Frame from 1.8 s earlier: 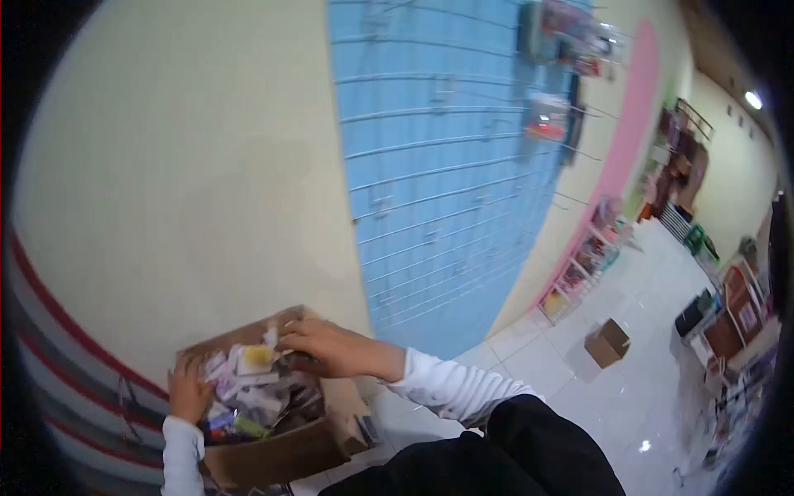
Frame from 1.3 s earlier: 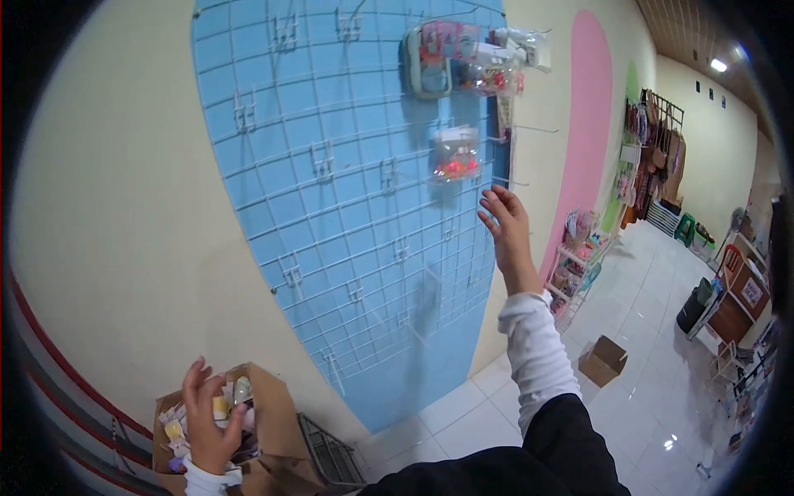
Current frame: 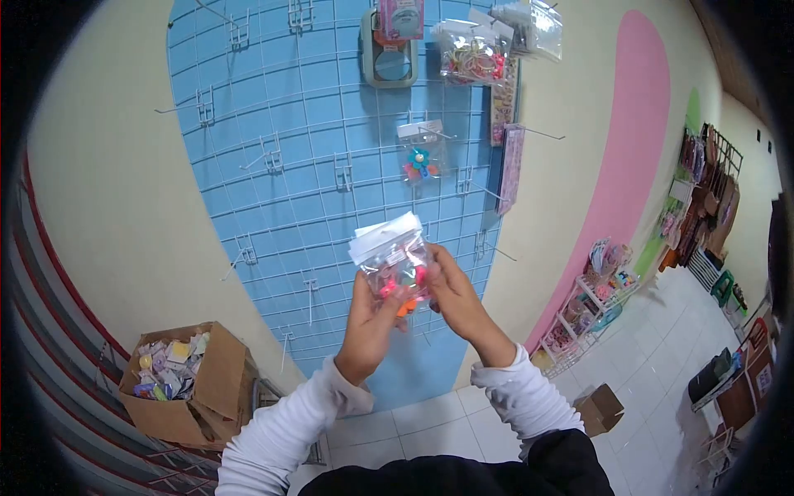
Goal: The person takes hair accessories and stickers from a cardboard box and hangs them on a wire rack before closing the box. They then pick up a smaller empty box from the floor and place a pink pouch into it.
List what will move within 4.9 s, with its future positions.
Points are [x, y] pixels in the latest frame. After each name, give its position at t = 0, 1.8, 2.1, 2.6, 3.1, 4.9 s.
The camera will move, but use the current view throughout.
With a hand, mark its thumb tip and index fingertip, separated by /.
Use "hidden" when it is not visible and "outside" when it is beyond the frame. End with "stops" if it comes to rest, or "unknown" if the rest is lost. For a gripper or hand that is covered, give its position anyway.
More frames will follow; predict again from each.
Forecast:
packets of pink and orange hair clips: [395, 263] [162, 371] [173, 375] [168, 372] hidden [163, 384]
blue flower hair accessory packet: [421, 154] [305, 286] [161, 378] [183, 388] hidden [184, 392]
left hand: [399, 288]/[391, 262] [156, 373]/[154, 358] [164, 379]/[168, 367] [168, 385]/[165, 375] [171, 381]/[168, 366] unknown
right hand: [424, 262]/[420, 248] [344, 269]/[343, 252] [161, 366]/[164, 360] [192, 392]/[193, 387] [177, 349]/[179, 333] unknown

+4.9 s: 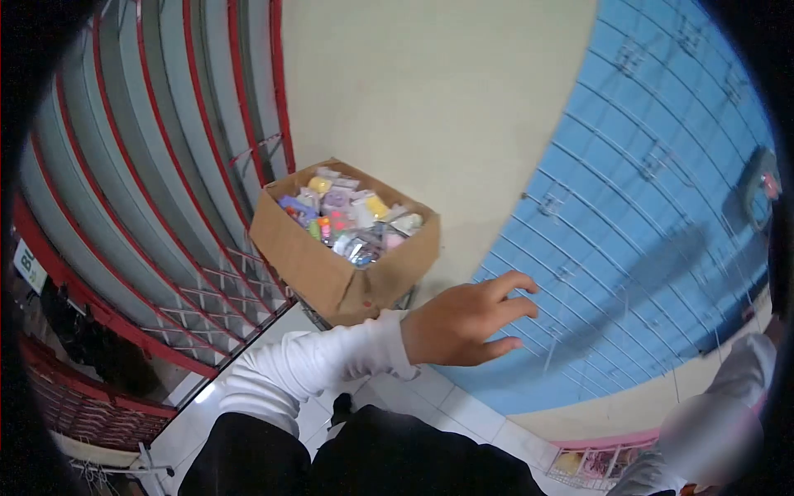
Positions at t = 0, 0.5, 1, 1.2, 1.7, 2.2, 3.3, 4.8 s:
pink and purple boxed accessories: hidden [343, 143] [289, 190] [289, 193] [284, 191] [292, 195] stops

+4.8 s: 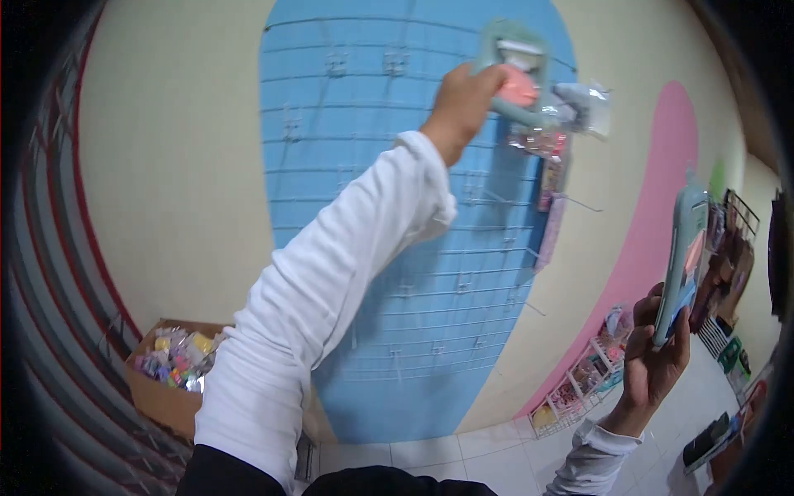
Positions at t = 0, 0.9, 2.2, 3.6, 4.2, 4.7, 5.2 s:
mint green case with coral and blue circles: [682, 263] [182, 331] [180, 375] [172, 377] [172, 377] [164, 371] [165, 373]
mint green case with coral and blue circles: [514, 74] [151, 332] hidden hidden hidden hidden hidden
packets of colorful hair ties: [541, 131] [541, 131] [541, 131] [584, 116] [316, 315] [178, 344] [204, 380]
left hand: [508, 74]/[509, 83] [146, 347]/[149, 344] [159, 359]/[164, 352] [395, 398]/[404, 366] [310, 354]/[298, 310] [161, 366]/[160, 356] [169, 371]/[170, 363]
right hand: [685, 315]/[671, 276] [173, 327]/[183, 323] [249, 274]/[263, 249] [596, 122]/[584, 122] [316, 332]/[323, 297] [183, 348]/[183, 331] [206, 384]/[211, 374]

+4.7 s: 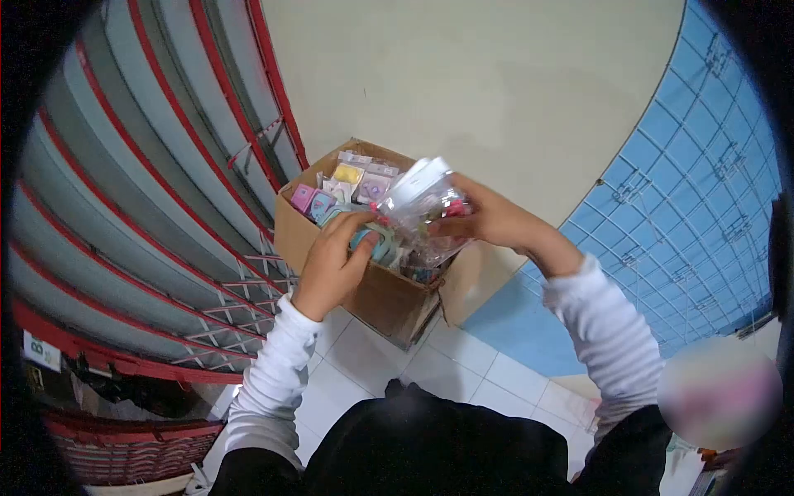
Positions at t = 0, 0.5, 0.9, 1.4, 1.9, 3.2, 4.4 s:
mint green case with coral and blue circles: [361, 233] [346, 222] stops
packets of colorful hair ties: [426, 213] [412, 254] [414, 259] [418, 251] stops
left hand: [378, 239]/[375, 220] [371, 237]/[376, 223] [385, 256]/[391, 253] [410, 261]/[417, 261] [634, 367]/[660, 358] unknown
right hand: [438, 226]/[436, 190] [417, 263]/[422, 245] [418, 256]/[421, 238] [551, 265]/[555, 248] unknown

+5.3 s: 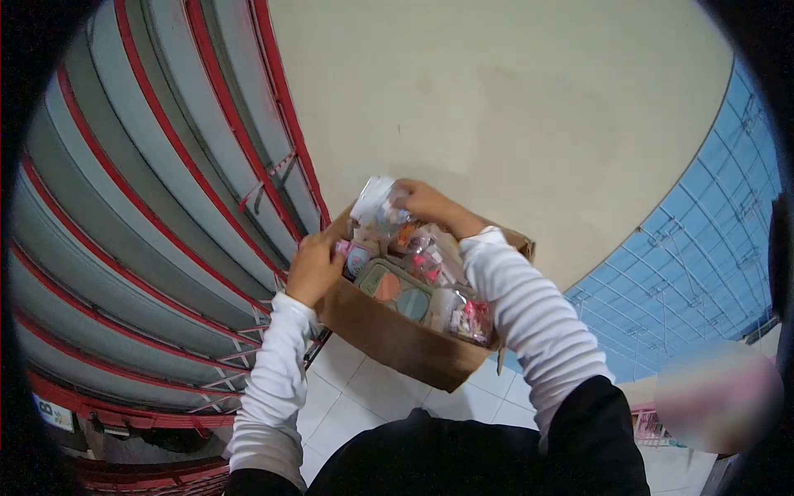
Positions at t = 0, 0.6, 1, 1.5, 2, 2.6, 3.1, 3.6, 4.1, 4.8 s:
packets of beaded hair ties: [385, 208] [383, 214] [400, 229] [400, 229] [400, 229] [400, 229] [400, 229] [400, 229] [400, 229] hidden
clear packets with white cards: hidden hidden hidden hidden hidden hidden hidden hidden [632, 379] [409, 234]
left hand: [340, 249]/[335, 233] [350, 246]/[358, 236] [393, 241]/[393, 227] [576, 348]/[588, 327] [705, 423]/[721, 411] unknown
right hand: [391, 203]/[386, 187] [369, 219]/[374, 209] [514, 212]/[516, 196] unknown

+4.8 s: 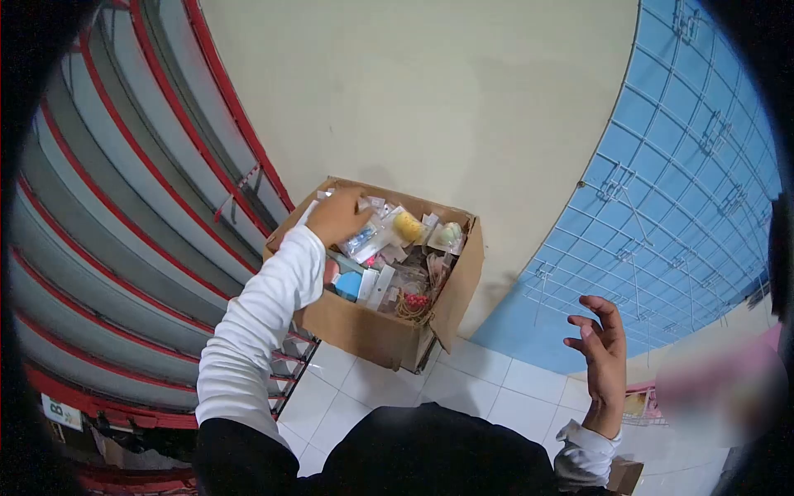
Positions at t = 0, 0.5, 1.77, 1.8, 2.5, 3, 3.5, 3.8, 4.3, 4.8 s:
clear packets with white cards: [341, 221] [339, 221] [365, 259] [365, 259] [365, 259] [365, 259] [365, 259] [365, 259] hidden hidden
packets of blue hair accessories: hidden hidden hidden hidden hidden hidden [740, 391] [726, 396] [601, 395] [243, 291]
left hand: [373, 221]/[365, 200] [365, 257]/[362, 232] unknown
right hand: [582, 327]/[589, 302] [619, 341]/[626, 315] unknown

